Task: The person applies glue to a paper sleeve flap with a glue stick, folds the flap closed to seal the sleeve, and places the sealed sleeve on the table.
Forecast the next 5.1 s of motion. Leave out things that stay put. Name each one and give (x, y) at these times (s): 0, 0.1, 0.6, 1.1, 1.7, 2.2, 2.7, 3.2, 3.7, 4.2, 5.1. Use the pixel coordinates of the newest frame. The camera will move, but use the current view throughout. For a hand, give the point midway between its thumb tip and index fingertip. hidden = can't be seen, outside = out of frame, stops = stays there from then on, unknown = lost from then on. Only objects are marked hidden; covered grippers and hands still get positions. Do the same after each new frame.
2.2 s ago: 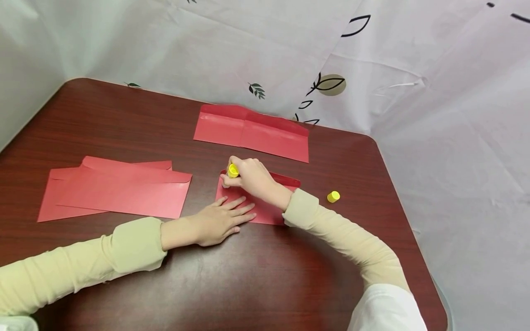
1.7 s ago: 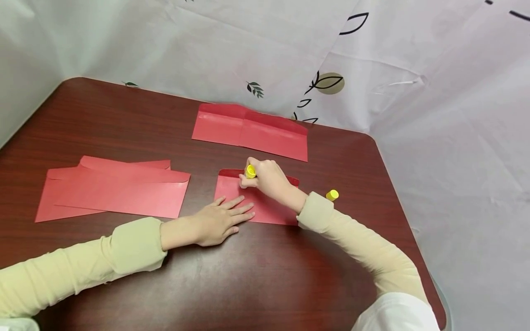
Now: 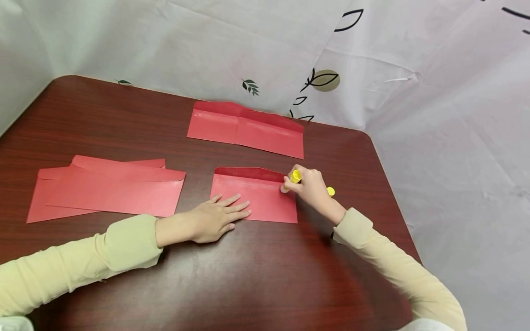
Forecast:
yellow glue stick: (292, 179) (290, 178) (268, 177) (245, 174) (221, 170) (227, 162) (260, 145) (264, 155) (261, 165) (259, 171) (259, 173)
right hand: (284, 180) (280, 180) (256, 179) (233, 177) (208, 174) (216, 161) (253, 144) (258, 153) (256, 162) (254, 168) (254, 174)

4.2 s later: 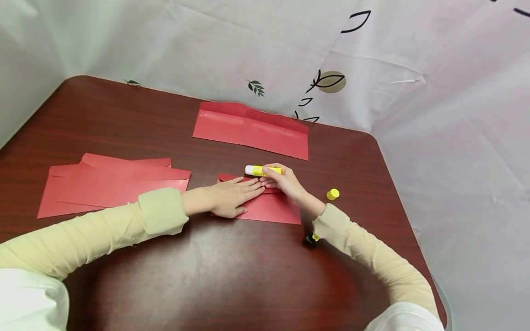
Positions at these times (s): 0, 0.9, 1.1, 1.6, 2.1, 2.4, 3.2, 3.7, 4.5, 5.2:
yellow glue stick: (263, 171) (263, 173) (262, 174) (264, 176) (265, 177) (269, 178) (285, 178) (293, 173) (308, 177) (315, 182)
red paper envelope: (258, 200) (259, 200) (259, 200) (258, 199) (258, 199) (258, 199) (258, 199) (257, 200) (239, 188) (128, 165)
left hand: (252, 201) (252, 204) (252, 204) (252, 204) (248, 203) (242, 202) (224, 198) (224, 195) (200, 173) (74, 148)
right hand: (259, 169) (259, 174) (258, 175) (259, 176) (260, 177) (265, 178) (280, 177) (289, 172) (305, 176) (313, 182)

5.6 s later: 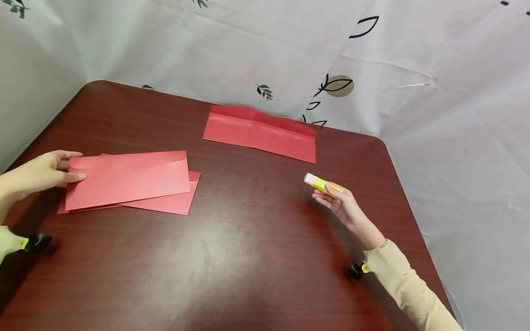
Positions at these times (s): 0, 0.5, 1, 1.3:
left hand: (71, 164) (75, 168) (162, 134) (207, 118)
right hand: (321, 186) (320, 189) (316, 192) (314, 195)

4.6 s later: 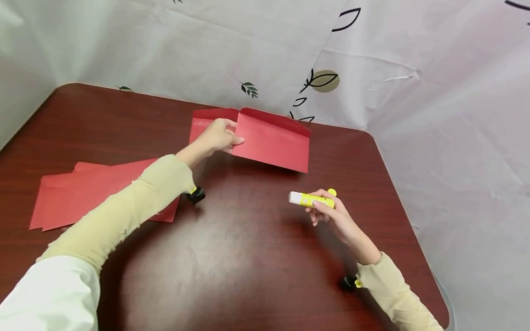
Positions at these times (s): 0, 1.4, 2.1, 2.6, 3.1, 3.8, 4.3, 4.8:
yellow glue stick: (311, 200) (308, 202) (309, 193) (301, 189) (293, 186) (293, 184) (281, 184) (269, 184)
red paper envelope: (271, 141) (252, 202) stops
left hand: (236, 132) (208, 196) (220, 208) (229, 228) unknown
right hand: (307, 203) (309, 202) (309, 190) (295, 185) (288, 183) (287, 183) (274, 184) (261, 181)

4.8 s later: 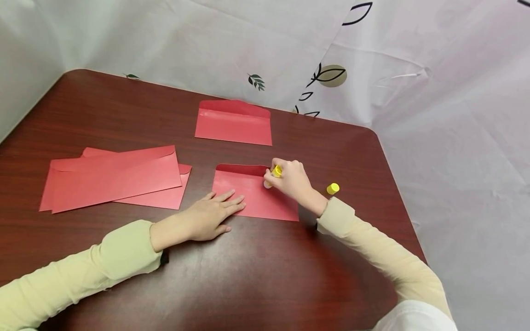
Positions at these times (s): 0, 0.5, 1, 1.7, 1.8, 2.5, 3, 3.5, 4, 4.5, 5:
yellow glue stick: (274, 176) (258, 173) (236, 170) (218, 170) (218, 170) (232, 173) (244, 174) (258, 176) (281, 179) (298, 181) (302, 183)
right hand: (266, 173) (250, 171) (226, 168) (208, 168) (208, 169) (223, 171) (235, 173) (252, 176) (275, 178) (292, 180) (296, 181)

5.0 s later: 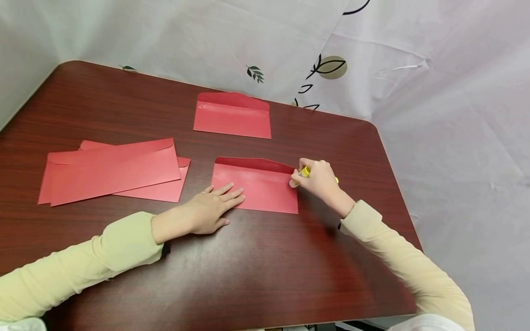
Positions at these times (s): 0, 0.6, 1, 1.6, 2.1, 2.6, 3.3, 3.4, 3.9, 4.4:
yellow glue stick: (301, 176) (306, 173) (295, 150) (273, 145) (273, 155) (268, 159) (266, 163) stops
left hand: (232, 212) (233, 209) (235, 203) (242, 178) (242, 184) (246, 193) (248, 196) (248, 196) (244, 195) (234, 193)
right hand: (295, 174) (300, 173) (290, 151) (268, 145) (267, 155) (262, 160) (261, 164) stops

